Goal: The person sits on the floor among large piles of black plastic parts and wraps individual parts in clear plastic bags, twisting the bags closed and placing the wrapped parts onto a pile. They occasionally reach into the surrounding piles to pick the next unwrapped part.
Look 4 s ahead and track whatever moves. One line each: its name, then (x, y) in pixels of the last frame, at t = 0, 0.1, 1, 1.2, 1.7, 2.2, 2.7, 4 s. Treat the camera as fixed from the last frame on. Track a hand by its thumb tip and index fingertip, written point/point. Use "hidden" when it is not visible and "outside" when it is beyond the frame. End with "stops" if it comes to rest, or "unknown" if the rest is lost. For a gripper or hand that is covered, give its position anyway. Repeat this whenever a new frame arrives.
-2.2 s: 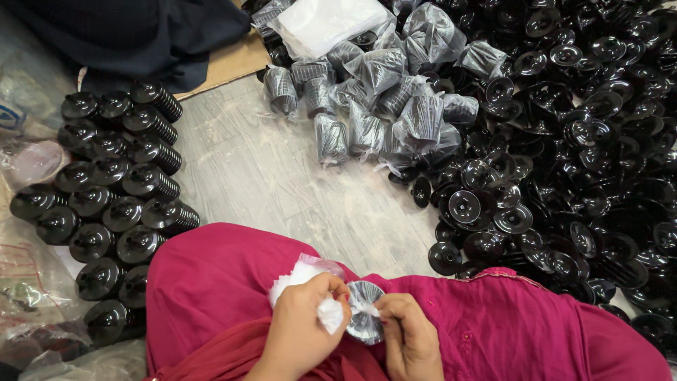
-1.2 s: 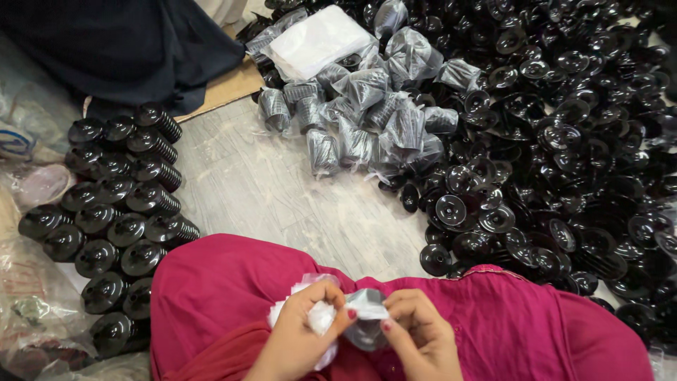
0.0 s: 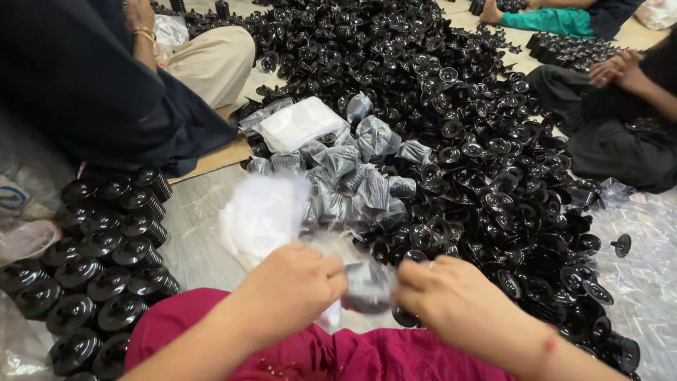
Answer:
bagged stack of black plastic discs: (368, 287) (375, 306) (364, 330) (365, 332) (366, 369) (356, 352) (363, 347) outside
bunch of clear plastic bags: (269, 222) (288, 242) (325, 373) (329, 380) outside outside outside (287, 320)
left hand: (328, 298)/(338, 292) (321, 319)/(353, 313) (355, 315)/(368, 317) (365, 334)/(375, 331) (368, 357)/(371, 360) (349, 325)/(355, 325) (347, 345)/(348, 338) (353, 368)/(354, 355)
right hand: (418, 312)/(400, 299) (429, 341)/(417, 338) (388, 323)/(378, 318) (377, 335)/(371, 332) (374, 338)/(343, 317) (369, 332)/(363, 319) (365, 360)/(353, 324) (374, 357)/(359, 345)

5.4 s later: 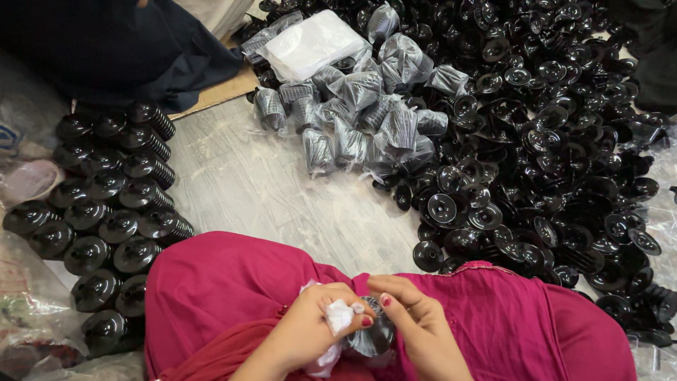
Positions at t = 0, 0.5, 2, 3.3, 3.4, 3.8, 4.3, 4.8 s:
bagged stack of black plastic discs: (371, 328) (362, 336) (367, 323) hidden hidden hidden hidden (329, 172)
stack of black plastic discs: (148, 168) (148, 168) (148, 168) (148, 168) (148, 168) (148, 168) (171, 150) (339, 183)
bunch of clear plastic bags: (326, 333) (324, 335) (291, 259) (353, 206) (343, 209) (297, 179) (299, 203) (310, 219)
left hand: (371, 325)/(369, 318) (362, 321)/(366, 316) (352, 308)/(353, 299) (314, 181)/(314, 160) (315, 174)/(314, 157) (281, 165)/(282, 151) (317, 151)/(321, 152) (312, 163)/(319, 161)
right hand: (382, 307)/(369, 296) (382, 309)/(378, 301) (372, 306)/(363, 291) (368, 240)/(374, 227) (366, 240)/(373, 230) (255, 138)/(246, 123) (185, 159)/(162, 149) (340, 197)/(326, 178)

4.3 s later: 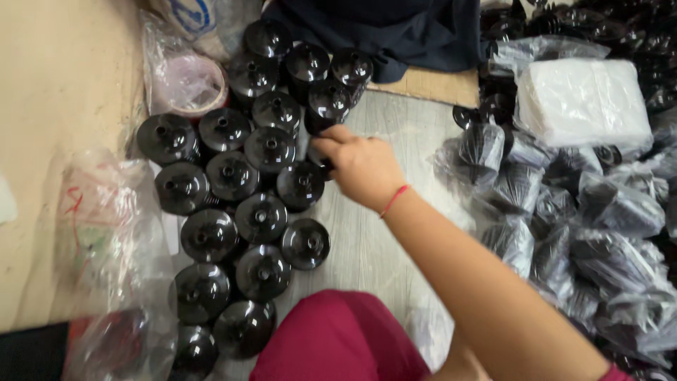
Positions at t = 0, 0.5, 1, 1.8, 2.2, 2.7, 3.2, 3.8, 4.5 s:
stack of black plastic discs: (324, 155) (502, 344) hidden hidden outside outside outside outside outside
bunch of clear plastic bags: (432, 328) outside outside outside outside outside outside outside outside
left hand: (512, 294)/(505, 284) (524, 349)/(533, 348) outside outside outside outside (454, 353)/(457, 338) outside outside
right hand: (332, 174)/(315, 146) (487, 358)/(487, 320) outside outside outside outside (491, 365)/(488, 359) outside outside

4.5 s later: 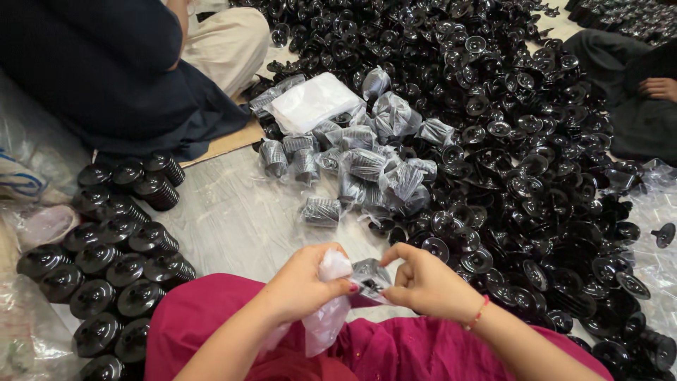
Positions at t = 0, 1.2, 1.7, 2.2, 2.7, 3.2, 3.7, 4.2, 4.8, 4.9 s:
stack of black plastic discs: (369, 282) (382, 306) (383, 350) (380, 353) (377, 356) (383, 353) (387, 363) (375, 370) outside outside
bunch of clear plastic bags: (324, 309) (356, 339) (335, 359) (354, 369) (347, 374) (339, 375) (317, 345) (274, 326) (282, 323) (281, 321)
left hand: (356, 287)/(349, 275) (362, 318)/(366, 315) (341, 305)/(366, 318) (375, 347)/(378, 344) (364, 335)/(371, 335) (362, 353)/(360, 343) (364, 358)/(363, 343) (358, 357)/(353, 351) (359, 363)/(357, 356) (360, 368)/(360, 358)
right hand: (387, 294)/(390, 281) (394, 268)/(396, 265) (395, 317)/(388, 308) (380, 341)/(372, 332) (385, 335)/(382, 325) (369, 369)/(364, 338) (378, 362)/(374, 355) (384, 358)/(374, 325) (383, 364)/(370, 352) (386, 362)/(374, 353)

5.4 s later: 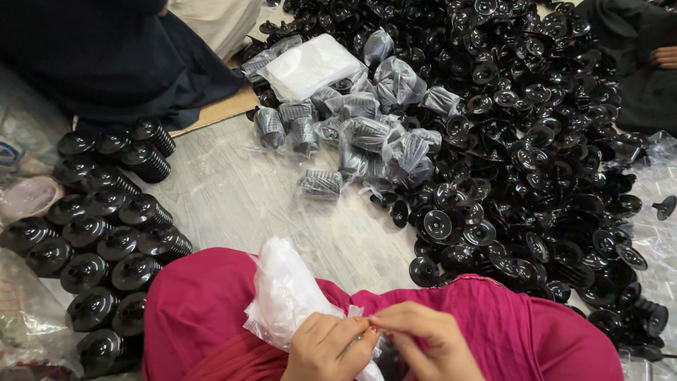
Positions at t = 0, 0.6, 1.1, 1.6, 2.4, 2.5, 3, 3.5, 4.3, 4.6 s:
stack of black plastic discs: (388, 358) (381, 348) (376, 336) (379, 345) (377, 345) (379, 348) (358, 332) (380, 292) (346, 252) (333, 237)
bunch of clear plastic bags: (288, 296) (326, 338) (332, 340) (330, 344) (329, 342) (328, 342) (258, 291) (277, 282) (350, 244) (341, 264)
left hand: (367, 339)/(372, 330) (373, 331)/(367, 331) (370, 339)/(372, 327) (361, 336)/(360, 333) (354, 337)/(353, 329) (355, 337)/(352, 327) (350, 322)/(349, 301) (348, 313)/(353, 300) (314, 208)/(323, 190) (308, 216)/(302, 206)
right hand: (396, 334)/(383, 317) (390, 319)/(387, 310) (379, 329)/(377, 327) (370, 330)/(360, 318) (364, 347)/(357, 332) (362, 346)/(360, 341) (366, 325)/(366, 315) (394, 286)/(389, 285) (353, 300)/(355, 254) (362, 308)/(357, 274)

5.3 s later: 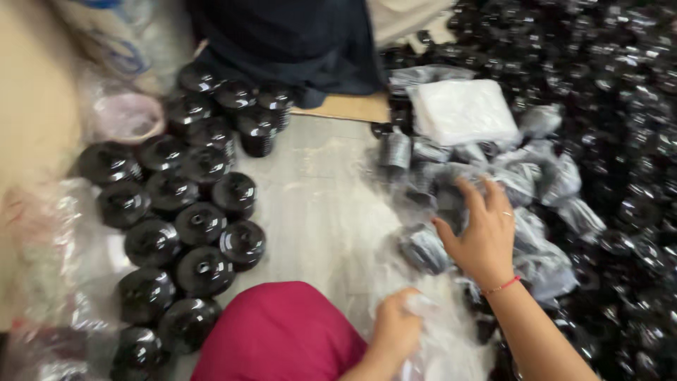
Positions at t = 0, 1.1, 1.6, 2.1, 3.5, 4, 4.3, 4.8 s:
stack of black plastic discs: (423, 193) (452, 193) stops
stack of black plastic discs: (242, 243) (458, 355) (448, 360) (448, 360) (426, 363) outside outside outside
bunch of clear plastic bags: (428, 333) outside outside outside outside outside outside outside
left hand: (418, 318)/(433, 300) (451, 343)/(433, 331) outside/(476, 373) outside/(464, 357) (421, 335)/(422, 329) outside outside outside
right hand: (439, 220)/(462, 178) (445, 375)/(444, 341) outside outside (441, 346)/(429, 348) outside outside outside

